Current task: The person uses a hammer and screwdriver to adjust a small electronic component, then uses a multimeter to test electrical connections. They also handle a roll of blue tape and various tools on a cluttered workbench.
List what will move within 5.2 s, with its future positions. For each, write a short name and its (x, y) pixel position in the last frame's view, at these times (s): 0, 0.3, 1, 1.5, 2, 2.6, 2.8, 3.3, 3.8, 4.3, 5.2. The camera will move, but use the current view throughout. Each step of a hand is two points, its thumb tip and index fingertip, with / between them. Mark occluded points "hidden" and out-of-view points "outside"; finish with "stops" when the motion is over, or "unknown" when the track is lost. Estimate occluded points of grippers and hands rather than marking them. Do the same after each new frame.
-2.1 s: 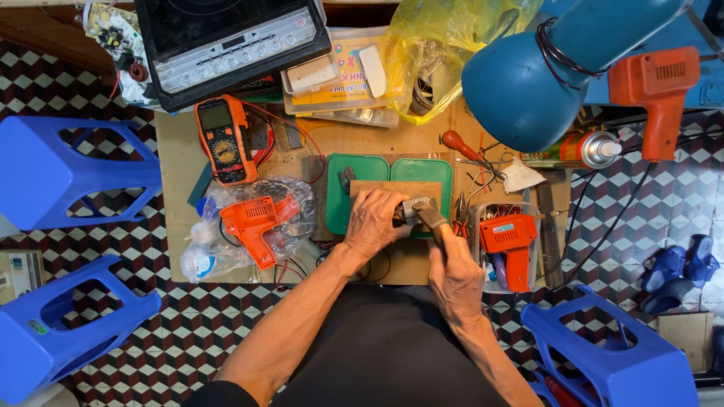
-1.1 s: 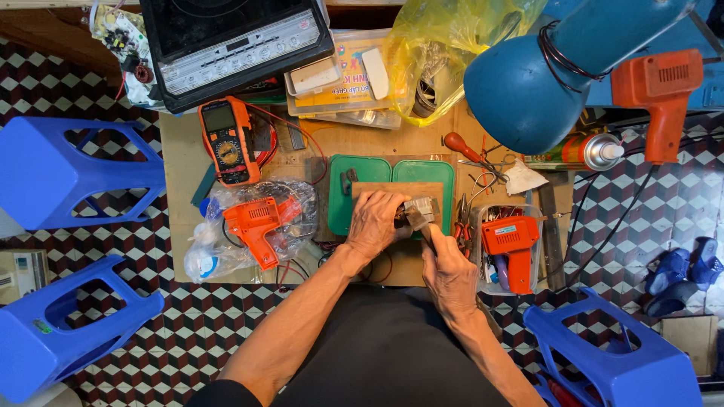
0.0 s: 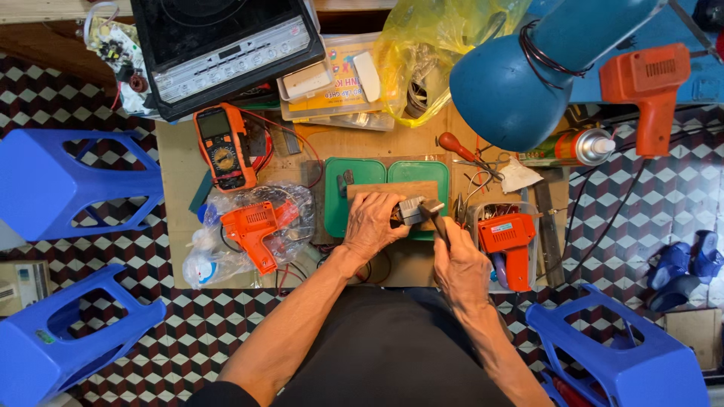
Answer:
wooden-handled hammer: (439, 226) (422, 235) (448, 228) (492, 222) (470, 204) (473, 208) (474, 208) (466, 224) (447, 218) (436, 220) (489, 207)
left hand: (403, 227)/(398, 202) (403, 223)/(401, 197) (402, 225)/(397, 199) (410, 219)/(406, 192) (407, 211)/(412, 194) (415, 211)/(415, 191) (421, 212)/(426, 193) (410, 216)/(406, 190) (413, 207)/(407, 191) (413, 209)/(405, 193) (410, 203)/(396, 201)
right hand: (437, 235)/(441, 217) (424, 246)/(426, 225) (448, 238)/(451, 221) (493, 238)/(505, 220) (473, 220)/(483, 205) (472, 219)/(482, 208) (473, 219)/(481, 207) (456, 231)/(463, 223) (446, 221)/(453, 203) (435, 221)/(439, 207) (491, 216)/(499, 202)

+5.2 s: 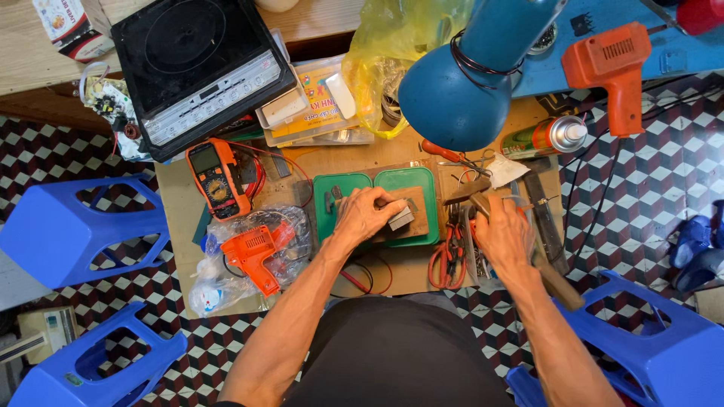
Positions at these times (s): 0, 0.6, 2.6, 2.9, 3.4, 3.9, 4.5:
wooden-handled hammer: (484, 205) (532, 204) (508, 179) stops
small metal transformer: (399, 215) (405, 210) (410, 203) stops
orange multimeter: (216, 180) (216, 180) (210, 165) (223, 157) (213, 165) (219, 166) (228, 165)
left hand: (401, 206)/(388, 205) (411, 232)/(398, 194) (240, 150)/(238, 140) (246, 166)/(203, 162) (234, 180)/(184, 170) (234, 185)/(181, 163) (181, 149)/(199, 146)
right hand: (484, 213)/(490, 198) (483, 203)/(477, 178) (385, 277)/(393, 257) (384, 248)/(387, 227) (274, 157)/(287, 139) (253, 149)/(261, 142) (256, 135)/(262, 133)

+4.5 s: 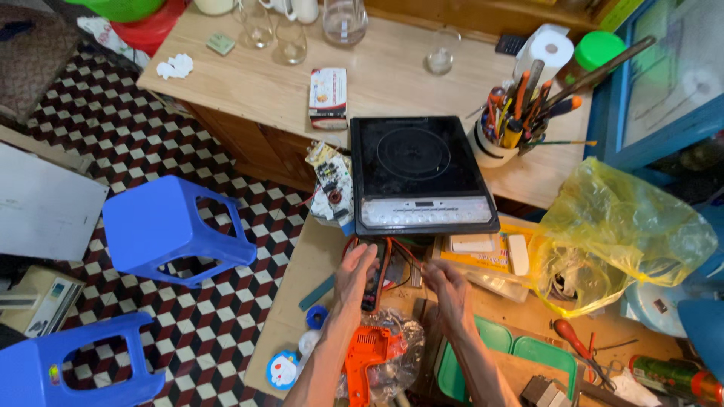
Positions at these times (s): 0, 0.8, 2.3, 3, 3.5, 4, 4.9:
orange multimeter: (372, 271) (378, 257) stops
black induction cooktop: (419, 172) (409, 159) (400, 133) stops
left hand: (370, 252)/(366, 248) (371, 190)/(375, 194) (380, 191)/(383, 196) (368, 355)/(381, 355) outside outside (259, 110)/(266, 101)
right hand: (431, 268)/(425, 265) (448, 309)/(441, 306) (440, 305)/(434, 302) (425, 379)/(419, 372) outside outside (282, 194)/(287, 195)

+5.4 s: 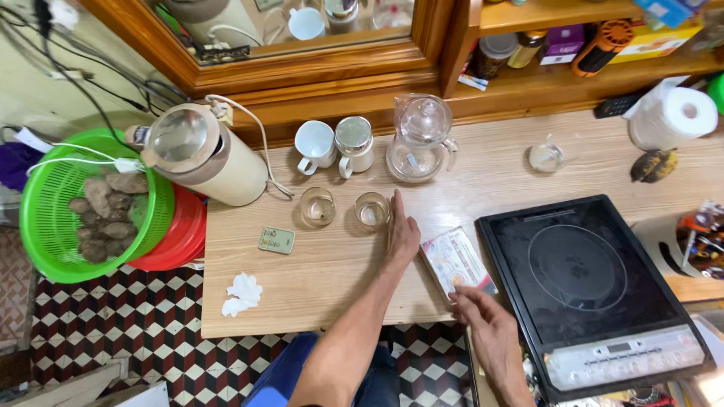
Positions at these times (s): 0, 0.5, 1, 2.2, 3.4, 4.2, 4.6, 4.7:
small clear drinking glass: (372, 211) (358, 176) outside stops
left hand: (411, 218)/(396, 192) (406, 197)/(380, 184) (391, 181)/(402, 189) outside unknown
right hand: (463, 302)/(457, 295) (460, 258)/(455, 255) (482, 341)/(476, 333) outside unknown

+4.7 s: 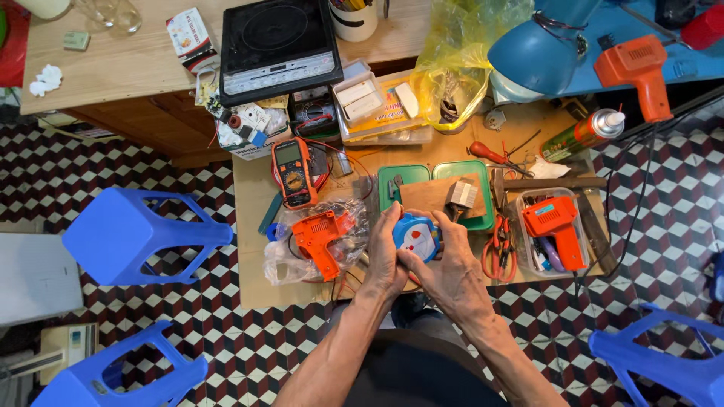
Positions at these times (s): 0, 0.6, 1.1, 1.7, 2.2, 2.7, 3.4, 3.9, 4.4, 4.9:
small blue Doraemon container: (415, 239) (427, 229) (418, 202) (419, 204) (413, 198) (416, 240) (403, 262) (404, 267) (403, 260) (414, 265)
left hand: (393, 207)/(409, 213) (419, 192)/(427, 198) (407, 168)/(416, 174) (407, 175)/(427, 180) (393, 176)/(408, 181) (413, 209)/(425, 219) (405, 230)/(415, 242) (405, 236)/(418, 247) (403, 235)/(414, 245) (419, 239)/(431, 243)
right hand: (402, 257)/(430, 213) (421, 257)/(428, 201) (412, 229)/(425, 178) (421, 233)/(430, 180) (406, 220)/(418, 177) (418, 229)/(416, 216) (408, 247)/(406, 236) (412, 248)/(408, 239) (404, 254)/(404, 232) (409, 243)/(409, 239)

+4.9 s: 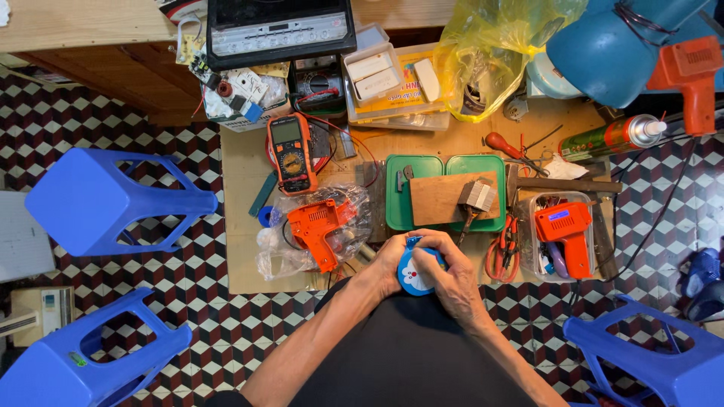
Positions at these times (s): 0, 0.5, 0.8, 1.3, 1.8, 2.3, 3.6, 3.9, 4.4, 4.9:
small blue Doraemon container: (417, 269) (431, 224) (427, 205) (434, 191) (451, 191) (449, 192) (413, 210) (377, 209) (338, 148) (338, 148)
left hand: (423, 236)/(436, 242) (438, 194)/(450, 197) (426, 182)/(442, 185) (420, 169)/(440, 173) (404, 164)/(408, 169) (419, 182)/(412, 175) (393, 204)/(391, 193) (354, 202)/(354, 194) (355, 205)/(347, 196) (326, 220)/(318, 214)
right hand: (416, 251)/(415, 245) (433, 188)/(443, 194) (427, 181)/(437, 181) (447, 190)/(475, 167) (483, 197)/(498, 172) (476, 198)/(487, 174) (416, 213)/(417, 206) (379, 218)/(385, 207) (406, 235)/(412, 226) (418, 238)/(417, 231)

